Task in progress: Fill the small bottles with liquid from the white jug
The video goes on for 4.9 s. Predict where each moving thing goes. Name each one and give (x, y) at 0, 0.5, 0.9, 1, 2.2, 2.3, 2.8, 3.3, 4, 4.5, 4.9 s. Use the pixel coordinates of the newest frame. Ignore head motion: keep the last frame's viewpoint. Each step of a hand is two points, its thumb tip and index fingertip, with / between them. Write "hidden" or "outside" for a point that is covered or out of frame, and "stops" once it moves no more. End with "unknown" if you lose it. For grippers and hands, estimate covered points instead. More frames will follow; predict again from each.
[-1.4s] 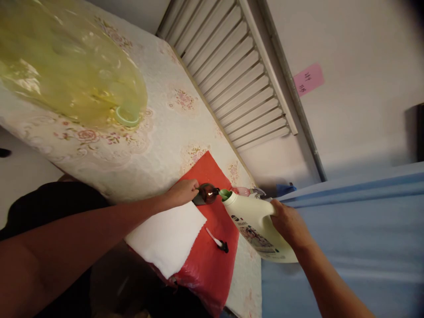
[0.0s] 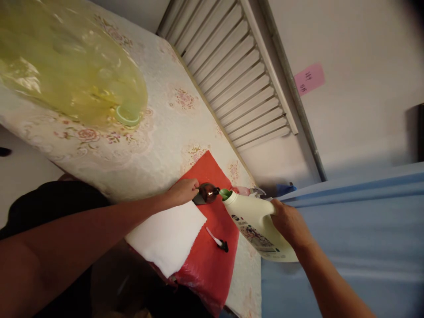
white jug with green spout: (257, 226) (257, 225) (257, 225) (257, 226) (257, 225) (257, 225) (256, 225) (257, 225) (255, 225) (257, 214) (254, 182)
left hand: (195, 191)/(196, 192) (195, 190)/(197, 191) (195, 191)/(197, 191) (195, 191)/(197, 191) (195, 191)/(197, 191) (195, 191)/(197, 191) (195, 191)/(196, 191) (195, 191)/(197, 191) (195, 191)/(197, 191) (194, 191)/(198, 180) (201, 198)/(205, 176)
right hand: (278, 213)/(272, 210) (277, 213)/(272, 210) (277, 212)/(272, 209) (278, 212)/(272, 209) (278, 212)/(272, 208) (278, 212)/(272, 208) (278, 212)/(272, 209) (278, 211)/(272, 208) (276, 213)/(269, 209) (271, 208)/(270, 209) (269, 186)/(268, 184)

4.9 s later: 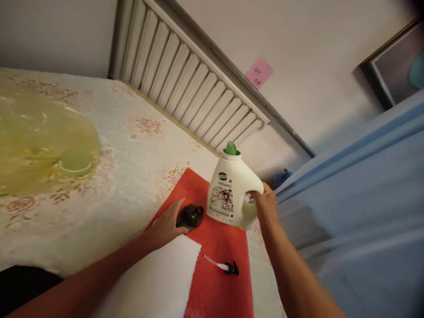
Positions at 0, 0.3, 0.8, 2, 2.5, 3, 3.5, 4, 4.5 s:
white jug with green spout: (232, 191) (225, 185) hidden (203, 202) stops
small brown bottle: (190, 217) (193, 216) (184, 195) (213, 286) (219, 282) (222, 285) stops
black pump top with white tube: (227, 268) (227, 268) (227, 268) (231, 269) (244, 269) (281, 295) (282, 293) (237, 268) (241, 270)
left hand: (185, 227)/(185, 199) (190, 230)/(190, 201) (188, 206)/(180, 184) (213, 309)/(210, 261) (218, 305)/(216, 260) (221, 305)/(223, 267) (222, 307)/(223, 266) (218, 306)/(221, 266) (218, 307)/(220, 266)

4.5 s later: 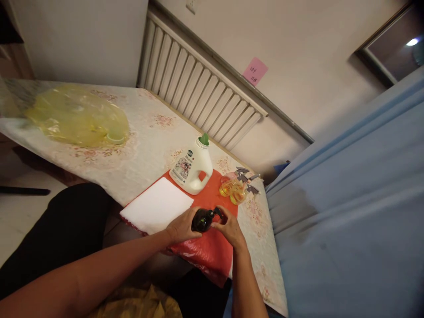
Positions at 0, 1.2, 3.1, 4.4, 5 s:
small brown bottle: (202, 221) (201, 221) (201, 221) (232, 207) (235, 207)
black pump top with white tube: (217, 213) (211, 213) (213, 214) (245, 199) (245, 200)
left hand: (198, 233)/(202, 209) (199, 235)/(202, 209) (193, 236)/(198, 204) (180, 208)/(183, 198) (185, 211)/(194, 194)

